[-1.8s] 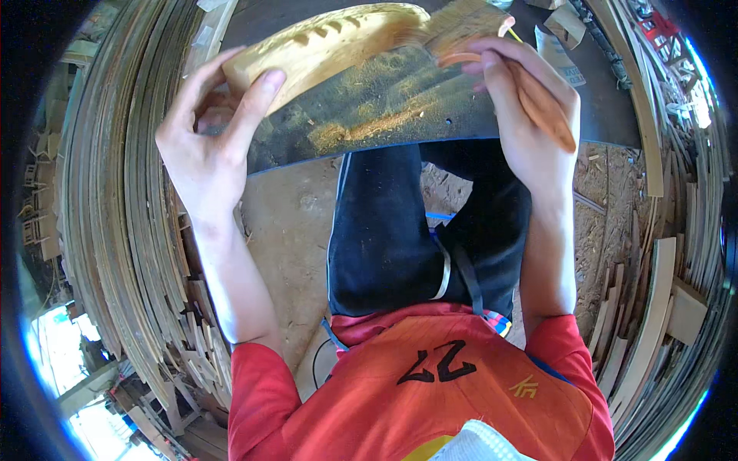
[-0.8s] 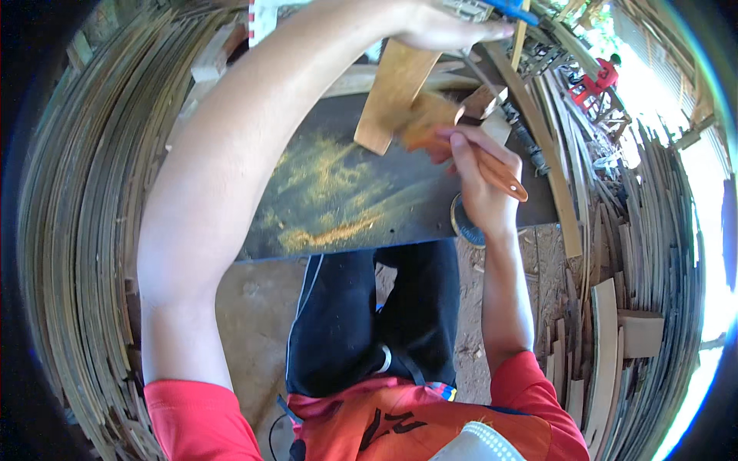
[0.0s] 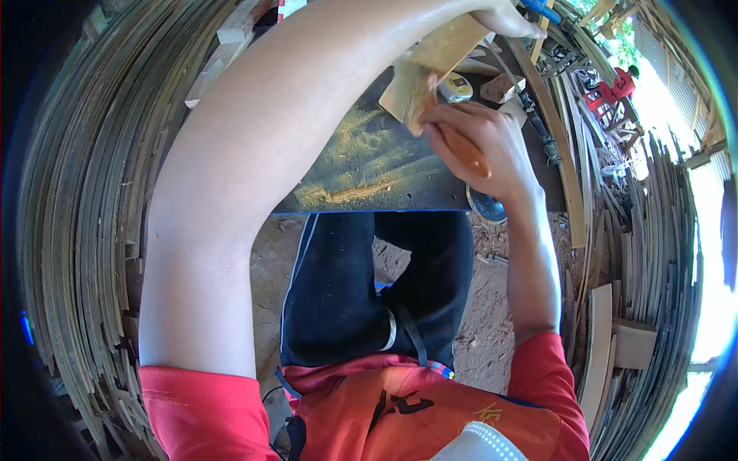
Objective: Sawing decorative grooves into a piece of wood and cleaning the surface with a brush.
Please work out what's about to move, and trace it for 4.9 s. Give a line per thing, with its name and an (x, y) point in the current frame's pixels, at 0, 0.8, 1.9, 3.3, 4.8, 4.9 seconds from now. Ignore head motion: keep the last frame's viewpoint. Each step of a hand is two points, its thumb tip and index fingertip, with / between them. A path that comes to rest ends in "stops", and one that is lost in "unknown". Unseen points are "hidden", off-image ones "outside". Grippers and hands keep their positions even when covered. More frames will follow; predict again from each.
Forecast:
carved wooden block: hidden hidden (405, 56) (467, 69) (446, 81) (422, 103)
wide paintbrush with orange handle: (438, 118) (449, 128) (492, 92) (574, 127) (584, 104) (559, 115)
right hand: (451, 115)/(446, 103) (454, 125)/(452, 110) (485, 95)/(474, 80) (606, 126)/(577, 109) (605, 123)/(589, 86) (603, 129)/(584, 85)

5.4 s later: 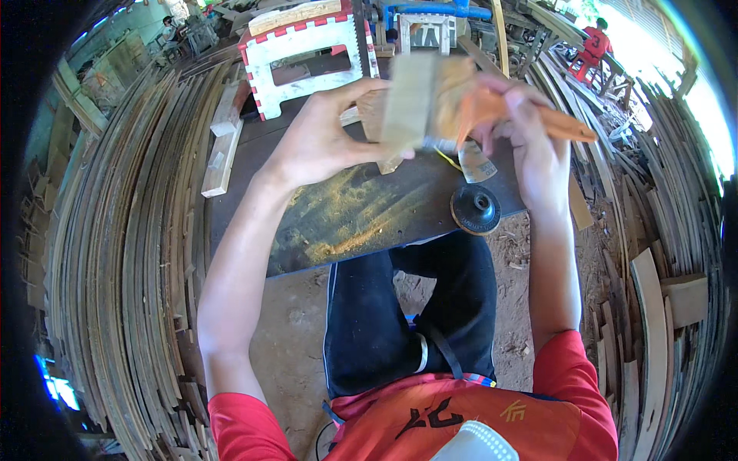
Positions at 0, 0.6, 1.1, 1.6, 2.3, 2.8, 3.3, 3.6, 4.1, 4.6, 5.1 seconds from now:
carved wooden block: (376, 121) (372, 131) (362, 130) (350, 141) (356, 137) (369, 136) (357, 125) (345, 125) (363, 126) (375, 126) (361, 143)
wide paintbrush with orange handle: (475, 106) (478, 146) (470, 142) (448, 153) (451, 131) (453, 133) (454, 142) (436, 134) (441, 142) (455, 134) (453, 125)
left hand: (400, 154)/(395, 89) (375, 167)/(389, 105) (379, 168)/(380, 108) (371, 173)/(359, 113) (366, 159)/(350, 114) (394, 161)/(369, 101) (388, 140)/(351, 113) (367, 121)/(335, 95) (363, 91)/(336, 84) (378, 86)/(344, 69) (377, 139)/(335, 102)
right hand: (512, 96)/(481, 81) (482, 140)/(469, 123) (489, 134)/(478, 129) (471, 142)/(456, 139) (451, 126)/(440, 128) (468, 123)/(451, 127) (472, 127)/(453, 135) (450, 121)/(438, 128) (446, 134)/(436, 130) (460, 128)/(452, 123) (456, 109)/(447, 110)

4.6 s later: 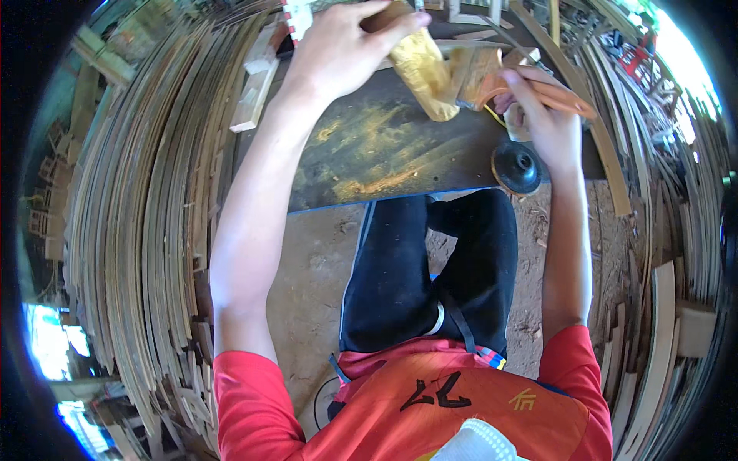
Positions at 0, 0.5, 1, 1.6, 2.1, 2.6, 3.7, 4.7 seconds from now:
carved wooden block: (420, 63) (404, 77) (357, 87) (376, 92) (377, 90) (349, 95) (344, 97) (331, 98)
wide paintbrush with orange handle: (505, 83) (504, 74) (450, 83) (492, 65) (457, 95) (426, 64) (437, 94) (424, 81)
left hand: (426, 20)/(389, 5) (422, 72)/(378, 35) (380, 71)/(341, 30) (416, 31)/(392, 30) (410, 30)/(388, 31) (359, 29)/(356, 27) (352, 76)/(337, 38) (321, 91)/(301, 44)
right hand: (511, 78)/(502, 72) (508, 57)/(498, 58) (482, 69)/(459, 68) (520, 62)/(500, 57) (467, 80)/(456, 84) (451, 55)/(426, 62) (453, 64)/(433, 72) (421, 56)/(408, 73)

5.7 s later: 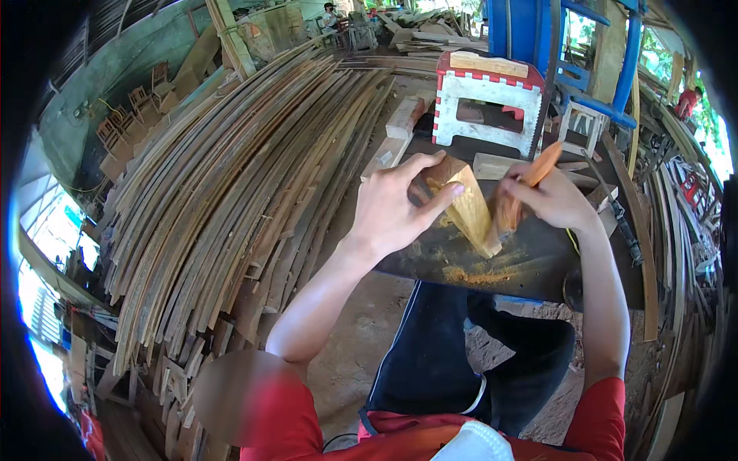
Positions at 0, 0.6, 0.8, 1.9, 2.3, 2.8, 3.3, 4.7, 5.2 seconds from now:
carved wooden block: (465, 205) (467, 199) (476, 208) (463, 214) (486, 220) (505, 222) (511, 239) (517, 232) (518, 220)
wide paintbrush with orange handle: (517, 196) (528, 206) (534, 189) (524, 182) (536, 196) (570, 206) (567, 220) (567, 211) (585, 189)
left hand: (456, 191)/(439, 158) (463, 182)/(437, 159) (468, 184)/(443, 159) (429, 190)/(434, 158) (470, 207)/(471, 163) (519, 192)/(507, 166) (537, 200)/(525, 183) (541, 170)/(532, 165) (545, 167)/(535, 160)
right hand: (515, 164)/(509, 177) (525, 191)/(516, 189) (536, 182)/(521, 179) (530, 173)/(512, 173) (545, 184)/(529, 180) (578, 194)/(564, 186) (586, 195)/(574, 200) (575, 188)/(563, 203) (592, 179)/(578, 187)

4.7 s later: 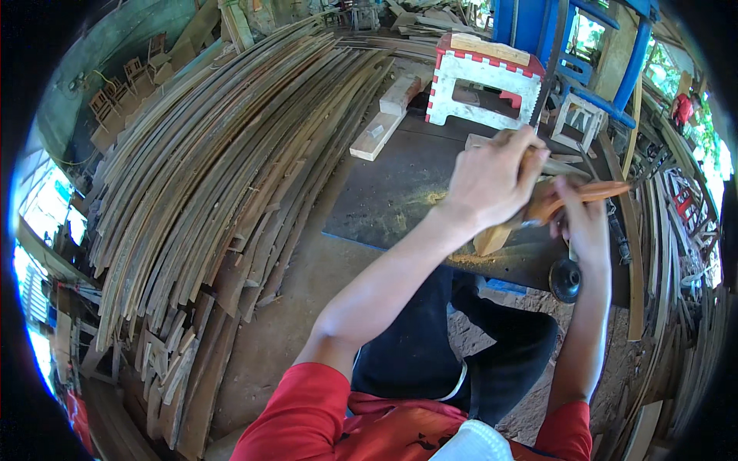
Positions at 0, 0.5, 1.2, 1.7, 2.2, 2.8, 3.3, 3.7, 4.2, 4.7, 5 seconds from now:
carved wooden block: (507, 213) (509, 201) (525, 202) (516, 205) (515, 203) (513, 206) (502, 197) (506, 210) (504, 197) (505, 198) (509, 203)
wide paintbrush with orange handle: (559, 198) (579, 179) (613, 160) (594, 173) (564, 220) (571, 229) (551, 213) (576, 204) (556, 220) (549, 223) (549, 226)
left hand: (536, 152)/(527, 147) (541, 150)/(530, 143) (547, 193)/(526, 158) (548, 198)/(521, 160) (545, 197)/(521, 162) (540, 199)/(521, 164) (526, 185)/(499, 161) (532, 199)/(510, 165) (516, 189)/(507, 160) (528, 170)/(527, 141) (536, 178)/(536, 150)
right hand: (569, 175)/(555, 190) (587, 170)/(572, 177) (617, 133)/(602, 150) (599, 166)/(589, 167) (581, 205)/(573, 208) (578, 214)/(568, 216) (570, 195)/(562, 201) (591, 191)/(580, 196) (564, 207)/(554, 209) (570, 211)/(557, 211) (564, 209)/(553, 217)

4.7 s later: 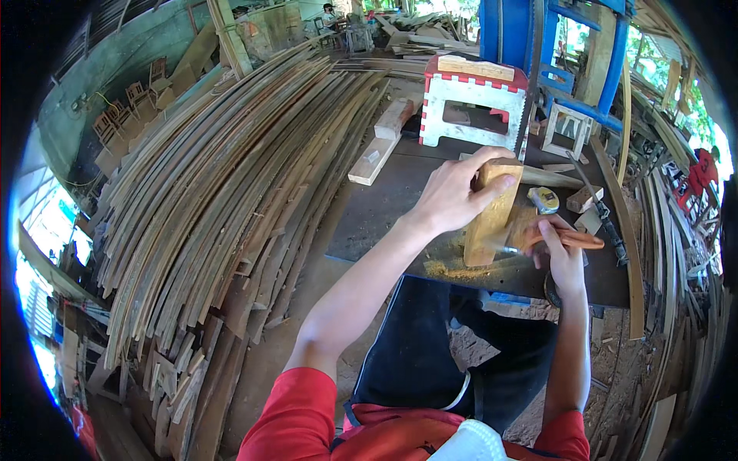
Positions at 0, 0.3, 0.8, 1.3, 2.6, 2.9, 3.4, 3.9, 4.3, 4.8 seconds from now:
carved wooden block: (491, 214) (495, 219) (492, 209) (482, 206) (483, 202) (476, 198) (487, 210) (503, 215) (513, 219) (489, 195)
wide paintbrush with orange handle: (537, 234) (538, 237) (559, 201) (555, 213) (522, 244) (515, 248) (544, 231) (549, 240) (554, 248) (527, 247)
left hand: (511, 187)/(509, 158) (519, 193)/(518, 166) (505, 175)/(504, 154) (483, 179)/(492, 153) (488, 166)/(475, 135) (471, 170)/(463, 153) (496, 181)/(469, 161) (530, 188)/(502, 164) (535, 183)/(510, 166) (505, 172)/(476, 157)
right hand: (556, 220)/(544, 222) (551, 218)/(542, 227) (560, 197)/(554, 190) (546, 213)/(540, 206) (526, 234)/(514, 234) (518, 246)/(514, 238) (544, 235)/(536, 229) (568, 237)/(556, 233) (552, 244)/(543, 243) (520, 246)/(519, 241)

